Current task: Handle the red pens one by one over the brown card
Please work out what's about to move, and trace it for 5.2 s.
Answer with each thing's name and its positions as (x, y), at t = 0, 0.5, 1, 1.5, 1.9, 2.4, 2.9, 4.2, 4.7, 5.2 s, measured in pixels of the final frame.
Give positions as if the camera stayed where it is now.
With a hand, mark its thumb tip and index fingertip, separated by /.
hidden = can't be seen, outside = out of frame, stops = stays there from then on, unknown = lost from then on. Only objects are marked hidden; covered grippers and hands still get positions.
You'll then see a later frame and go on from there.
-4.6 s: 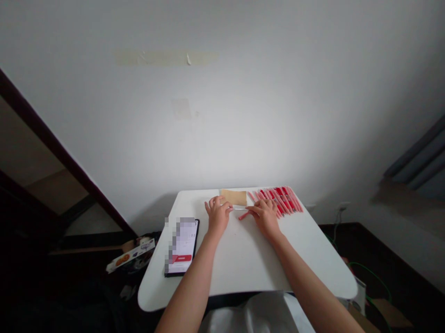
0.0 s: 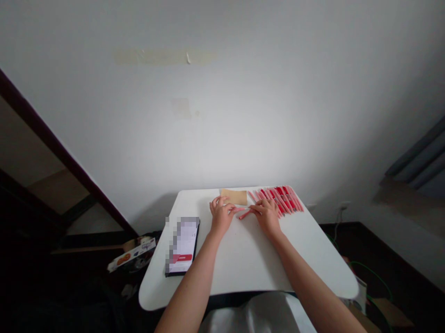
pink-red pen barrel: (245, 215) (245, 215) (246, 214) (246, 214) (251, 203) (253, 204) (247, 205) (246, 208) stops
left hand: (238, 209)/(236, 209) (237, 208)/(235, 207) (232, 205)/(232, 205) (232, 205)/(231, 204) (231, 204)/(230, 205) (230, 205)/(229, 205) (233, 206)/(233, 206) stops
right hand: (252, 209)/(249, 208) (252, 209)/(249, 203) (254, 209)/(250, 207) (252, 211)/(248, 210) (259, 204)/(257, 202) (262, 203)/(259, 202) (256, 205)/(254, 204) (254, 206)/(250, 204) (252, 208)/(251, 207) (251, 208)/(250, 206)

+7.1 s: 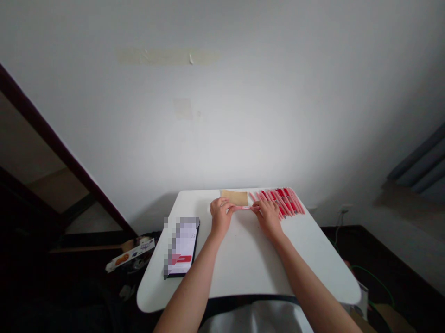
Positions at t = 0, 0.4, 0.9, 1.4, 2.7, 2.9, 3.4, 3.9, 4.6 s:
pink-red pen barrel: (245, 208) (244, 209) (245, 209) (246, 209) (245, 209) (246, 208) (250, 208) (264, 211) (264, 211)
small pink pen tip: (233, 209) (233, 209) (233, 209) (234, 209) (233, 209) (234, 209) (239, 216) (254, 218) (255, 218)
left hand: (236, 207)/(235, 207) (236, 207)/(235, 207) (234, 207)/(234, 208) (235, 208)/(235, 209) (235, 208)/(234, 209) (236, 208)/(234, 208) (243, 214)/(241, 213) (237, 216)/(237, 213) (238, 218)/(237, 213)
right hand: (252, 208)/(253, 207) (253, 208)/(253, 210) (251, 209)/(252, 207) (252, 209)/(251, 206) (250, 209)/(249, 207) (251, 209)/(252, 206) (259, 203)/(256, 204) (281, 196)/(274, 205) (280, 197)/(275, 209)

